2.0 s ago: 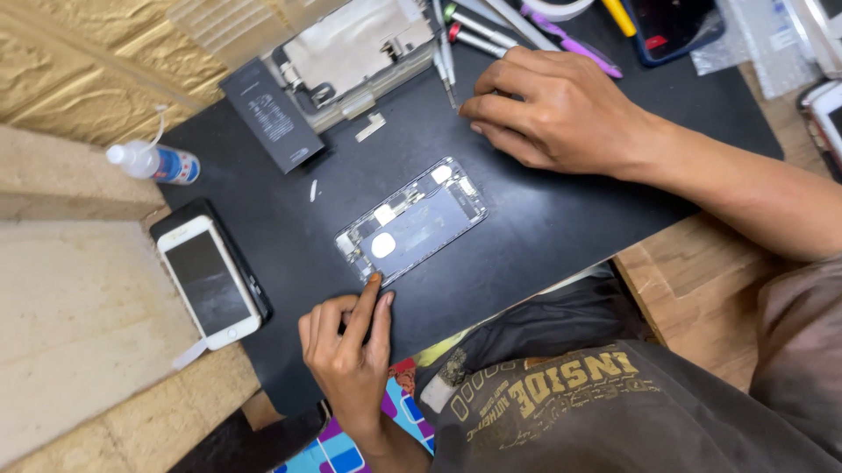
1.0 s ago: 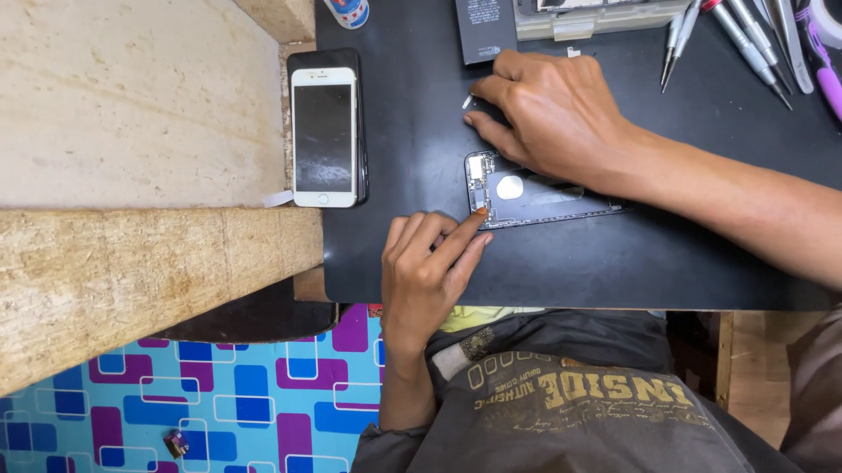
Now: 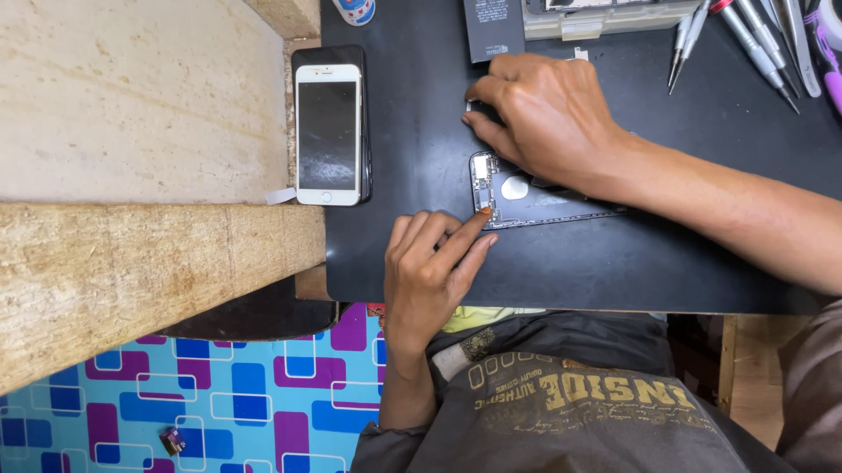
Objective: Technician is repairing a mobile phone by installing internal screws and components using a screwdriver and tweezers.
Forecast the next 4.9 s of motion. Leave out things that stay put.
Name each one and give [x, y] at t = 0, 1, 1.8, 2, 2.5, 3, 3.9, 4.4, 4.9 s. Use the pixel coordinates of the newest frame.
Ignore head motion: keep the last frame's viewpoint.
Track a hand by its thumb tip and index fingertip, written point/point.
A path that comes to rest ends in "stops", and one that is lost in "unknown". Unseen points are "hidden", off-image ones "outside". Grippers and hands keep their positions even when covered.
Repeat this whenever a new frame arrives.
small silver metal bracket: [470, 106] [469, 106] [478, 155] [481, 168] [488, 204] stops
right hand: [470, 116]/[479, 96] [473, 113]/[477, 86] [482, 137]/[476, 131] [480, 130]/[479, 121] [498, 207]/[497, 205] [496, 205]/[493, 204] [515, 200]/[509, 196] [509, 207]/[498, 201] [511, 208]/[501, 202]

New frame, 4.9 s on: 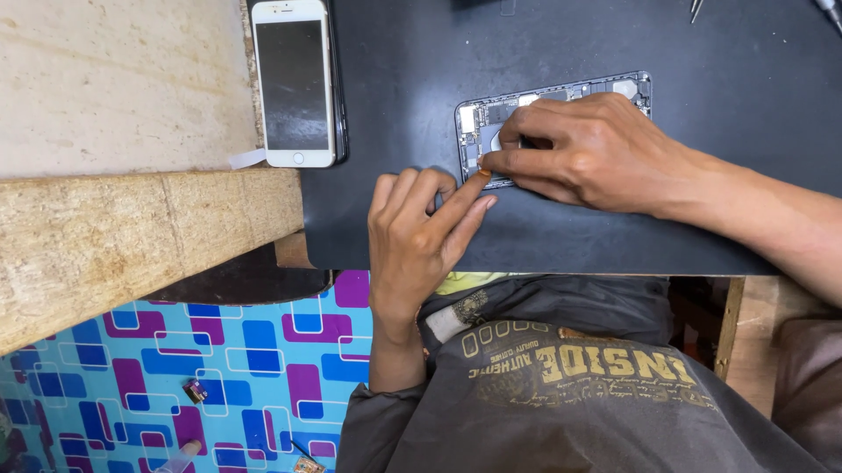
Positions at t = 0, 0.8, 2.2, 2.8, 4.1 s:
right hand: [500, 165]/[489, 158] [500, 159]/[484, 154] [504, 164]/[503, 165] [505, 167]/[502, 170] [502, 186]/[491, 179]

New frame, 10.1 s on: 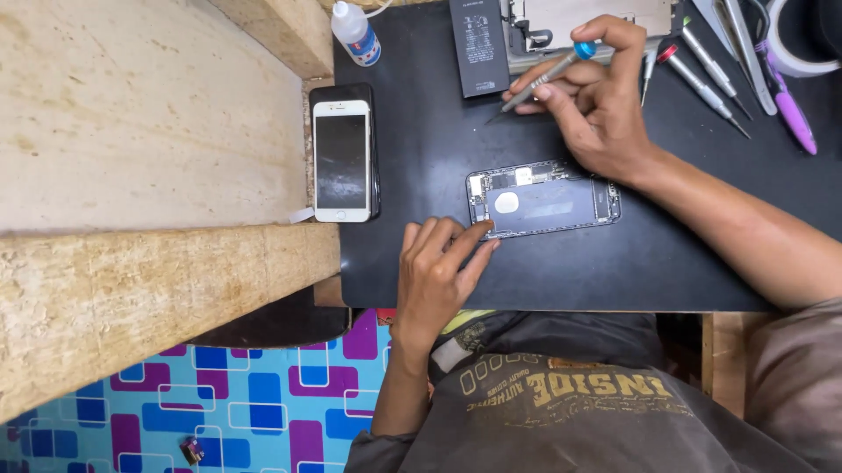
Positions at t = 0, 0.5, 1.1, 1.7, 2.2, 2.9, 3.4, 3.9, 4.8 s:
silver precision screwdriver with blue cap: [541, 80] [531, 87] [535, 85] [548, 104] [540, 135] [556, 104] [554, 104] [558, 102] [564, 75]
right hand: [542, 85]/[575, 48] [533, 90]/[566, 60] [538, 90]/[568, 60] [538, 117]/[568, 63] [517, 149]/[508, 132] [528, 120]/[542, 111] [527, 121]/[540, 114] [530, 116]/[539, 111] [544, 98]/[602, 15]

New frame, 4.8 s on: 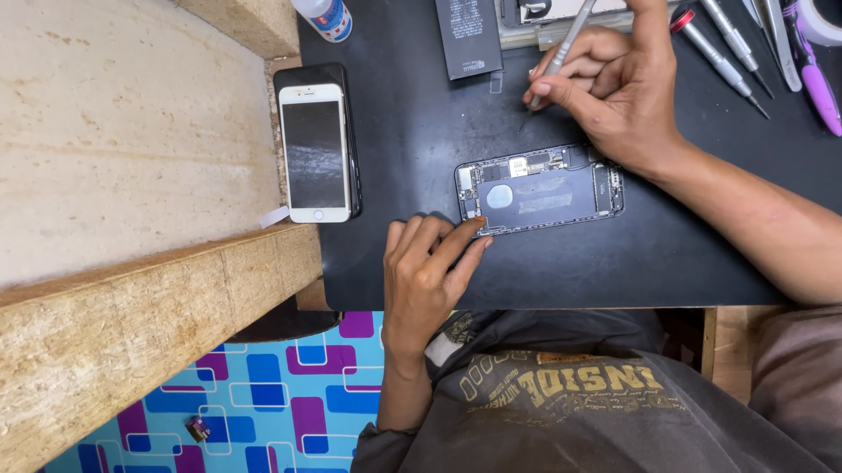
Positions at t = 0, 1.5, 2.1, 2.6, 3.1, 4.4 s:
silver precision screwdriver with blue cap: [562, 53] [565, 49] [518, 179] [508, 196] [506, 197] [494, 211]
right hand: [538, 79]/outside [535, 67]/outside [502, 211]/[534, 145] [488, 211]/[517, 170] [488, 213]/[514, 174] [481, 215]/[494, 207]

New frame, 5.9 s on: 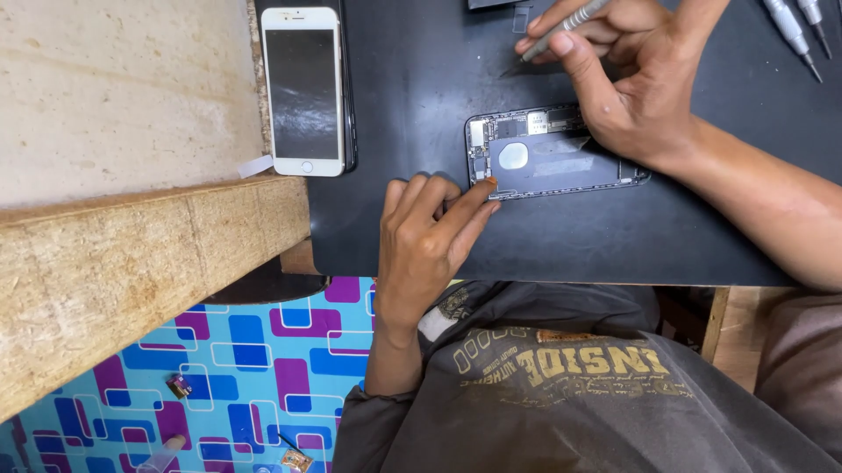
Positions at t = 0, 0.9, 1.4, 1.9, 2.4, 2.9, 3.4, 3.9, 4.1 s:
right hand: [563, 28]/outside [558, 29]/outside [570, 21]/outside [569, 22]/outside [574, 20]/outside stops

